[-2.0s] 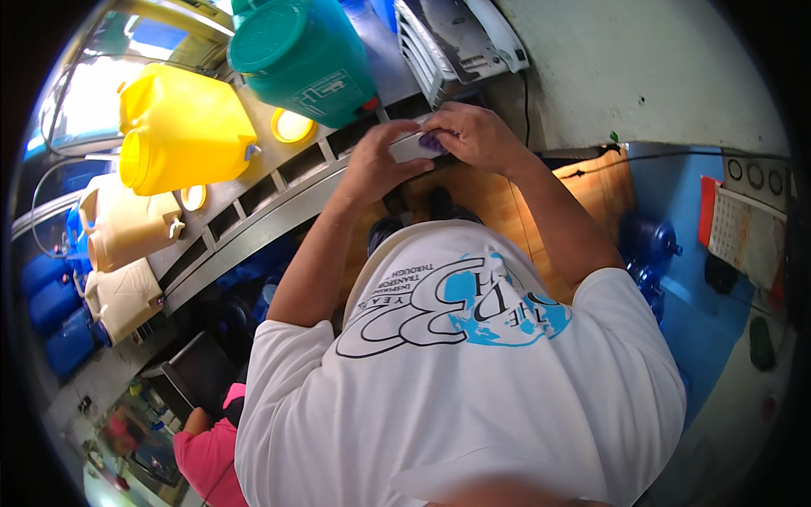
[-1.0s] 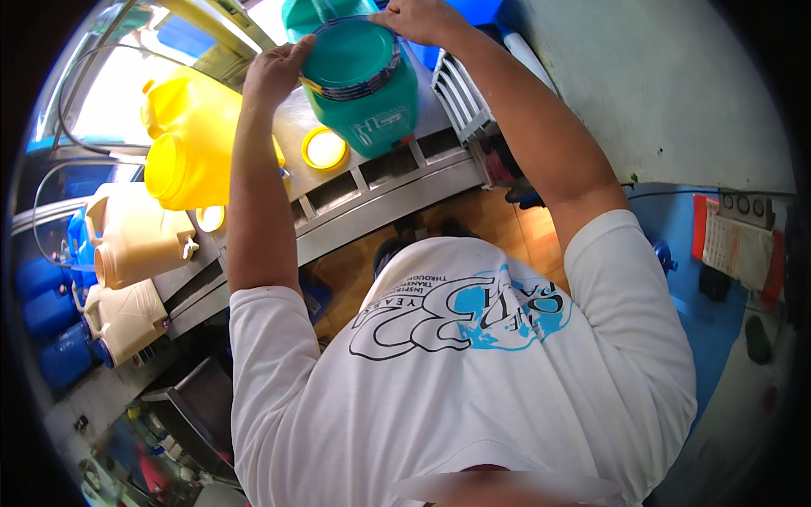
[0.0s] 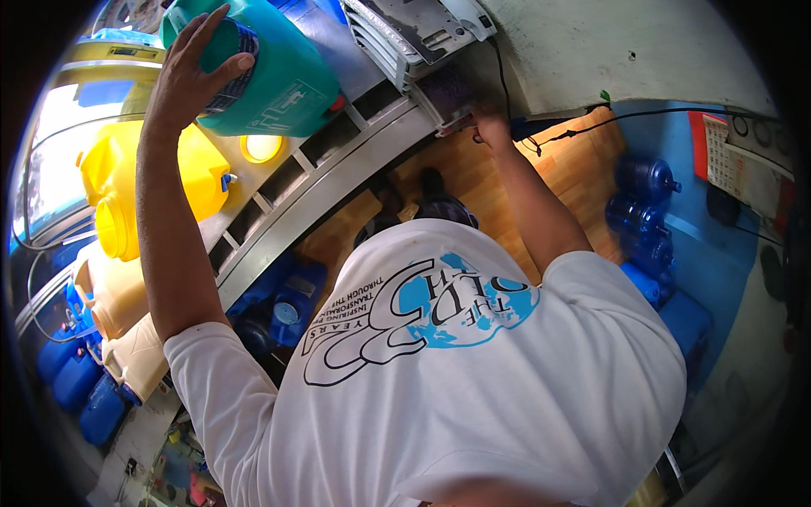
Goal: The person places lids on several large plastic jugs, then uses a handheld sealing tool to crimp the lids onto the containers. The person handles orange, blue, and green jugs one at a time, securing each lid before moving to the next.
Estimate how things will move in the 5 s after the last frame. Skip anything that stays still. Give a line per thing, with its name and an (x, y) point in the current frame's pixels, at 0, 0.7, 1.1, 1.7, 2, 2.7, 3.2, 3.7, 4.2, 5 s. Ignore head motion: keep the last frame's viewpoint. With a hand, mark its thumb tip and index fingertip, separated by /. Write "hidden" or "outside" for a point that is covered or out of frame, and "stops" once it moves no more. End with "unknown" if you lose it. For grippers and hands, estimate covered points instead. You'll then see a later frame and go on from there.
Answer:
small purple shrink-seal sleeve: hidden hidden hidden (408, 117) (392, 119) (363, 118) hidden hidden hidden hidden
white heat gun with blue nozzle: (469, 14) (469, 14) (469, 14) (469, 14) (469, 14) (469, 14) (469, 14) (469, 14) (470, 23) (402, 133)
left hand: (251, 38)/(228, 1) (335, 153)/(288, 73) (388, 158)/(369, 119) (398, 119)/(403, 119) (375, 121)/(374, 119) (349, 126)/(353, 124) (350, 122)/(350, 117) (349, 117)/(348, 113) (329, 108)/(342, 106) (325, 102)/(333, 101)
right hand: (468, 103)/(471, 100) (448, 91)/(448, 87) (452, 87)/(452, 85) (430, 114)/(425, 117) (402, 116)/(396, 111) (362, 113)/(367, 111) (346, 95)/(349, 93) (381, 71)/(375, 56) (471, 39)/(487, 29) (439, 142)/(418, 133)

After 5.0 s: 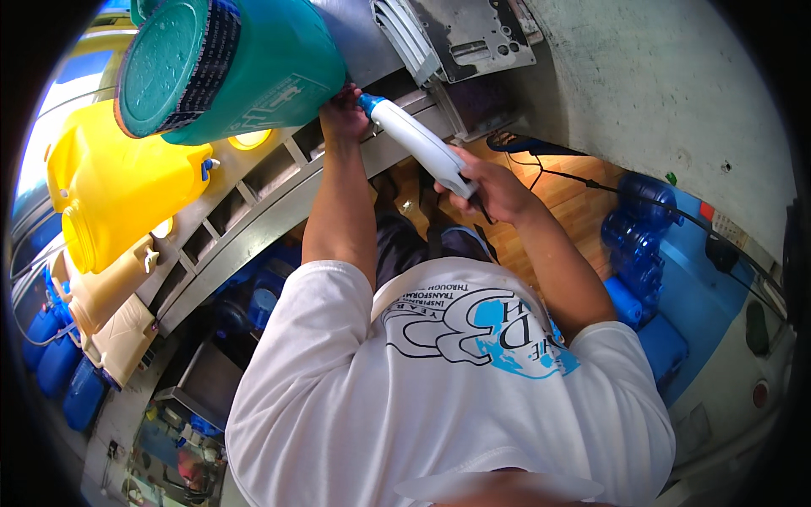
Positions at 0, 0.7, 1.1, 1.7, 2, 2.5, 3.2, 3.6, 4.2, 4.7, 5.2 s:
white heat gun with blue nozzle: (417, 143) (396, 109) (414, 92) (393, 118) (397, 108) (391, 115) (386, 115) (393, 123) (408, 91) hidden hidden
left hand: (327, 84)/(337, 84) (329, 82)/(339, 80) (330, 84)/(340, 91) (327, 79)/(339, 78) (329, 82)/(339, 81) (326, 80)/(338, 81) (317, 92)/(340, 89) (330, 101)/(343, 99) (126, 42)/(128, 35) unknown
right hand: (461, 167)/(436, 146) (412, 130)/(410, 114) (443, 113)/(436, 90) (411, 145)/(404, 117) (416, 136)/(412, 109) (412, 146)/(408, 115) (406, 151)/(408, 111) (414, 157)/(415, 120) (440, 134)/(439, 98) unknown

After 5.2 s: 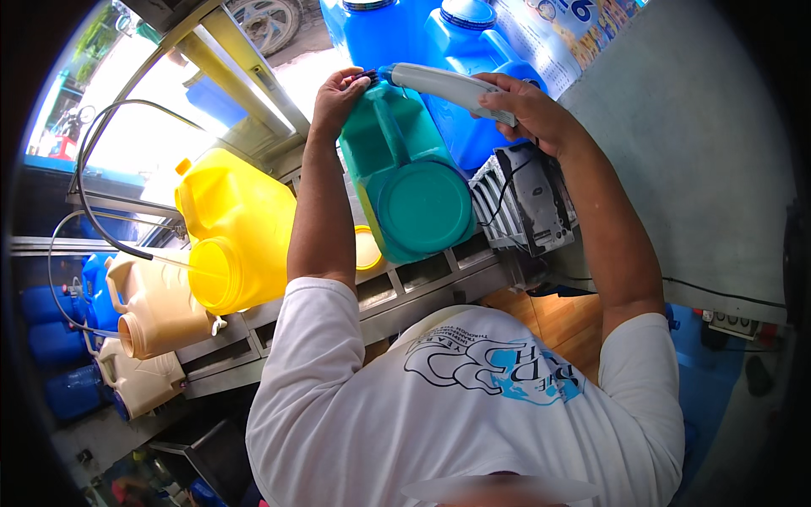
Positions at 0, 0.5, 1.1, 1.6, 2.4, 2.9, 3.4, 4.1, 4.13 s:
white heat gun with blue nozzle: (447, 87) (446, 85) (447, 84) (442, 83) (411, 70) (417, 71) (449, 79) (442, 67) (440, 65)
left hand: (366, 78)/(364, 71) (352, 84)/(351, 68) (353, 87)/(347, 63) (354, 87)/(350, 65) (328, 73)/(332, 60) (322, 59)/(330, 56) (322, 62)/(336, 66) (349, 78)/(347, 67) (347, 77)/(344, 68)
right hand: (478, 98)/(469, 83) (480, 95)/(471, 75) (477, 94)/(468, 75) (474, 90)/(466, 71) (425, 83)/(420, 68) (421, 76)/(424, 73) (471, 89)/(463, 70) (463, 73)/(456, 50) (460, 69)/(453, 44)

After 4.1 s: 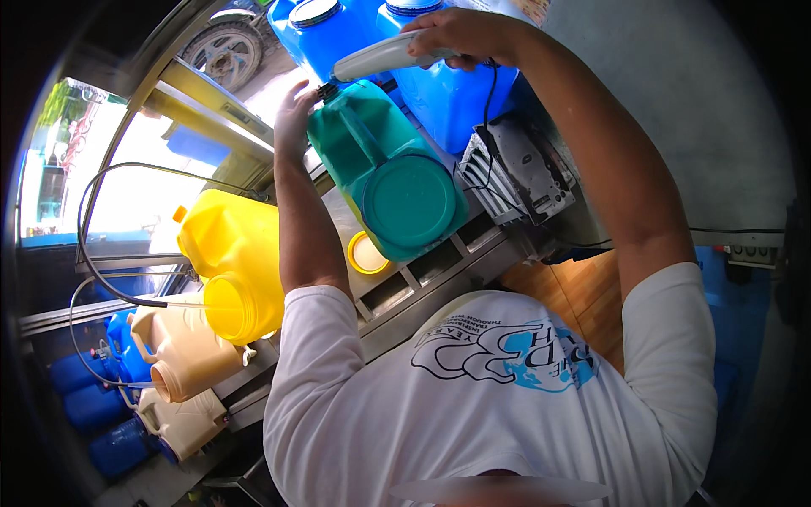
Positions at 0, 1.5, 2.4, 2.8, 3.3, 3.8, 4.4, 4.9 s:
large dark printed shrink-seal band: (427, 234) (427, 234) (428, 224) (427, 226) (433, 223) (430, 226) (414, 228) (403, 231)
white heat gun with blue nozzle: (389, 56) (555, 147) (534, 196) (532, 200) (538, 199) (540, 213) (529, 259) (504, 280)
left hand: (312, 90)/(307, 81) (398, 190)/(384, 108) (424, 220)/(403, 136) (424, 217)/(403, 136) (408, 216)/(343, 140) (426, 224)/(335, 174) (434, 219)/(357, 167) (441, 219)/(361, 168)
right hand: (407, 55)/(398, 33) (595, 175)/(579, 145) (572, 218)/(548, 184) (572, 222)/(546, 189) (578, 219)/(550, 186) (579, 235)/(556, 199) (570, 298)/(558, 247) (546, 321)/(535, 261)

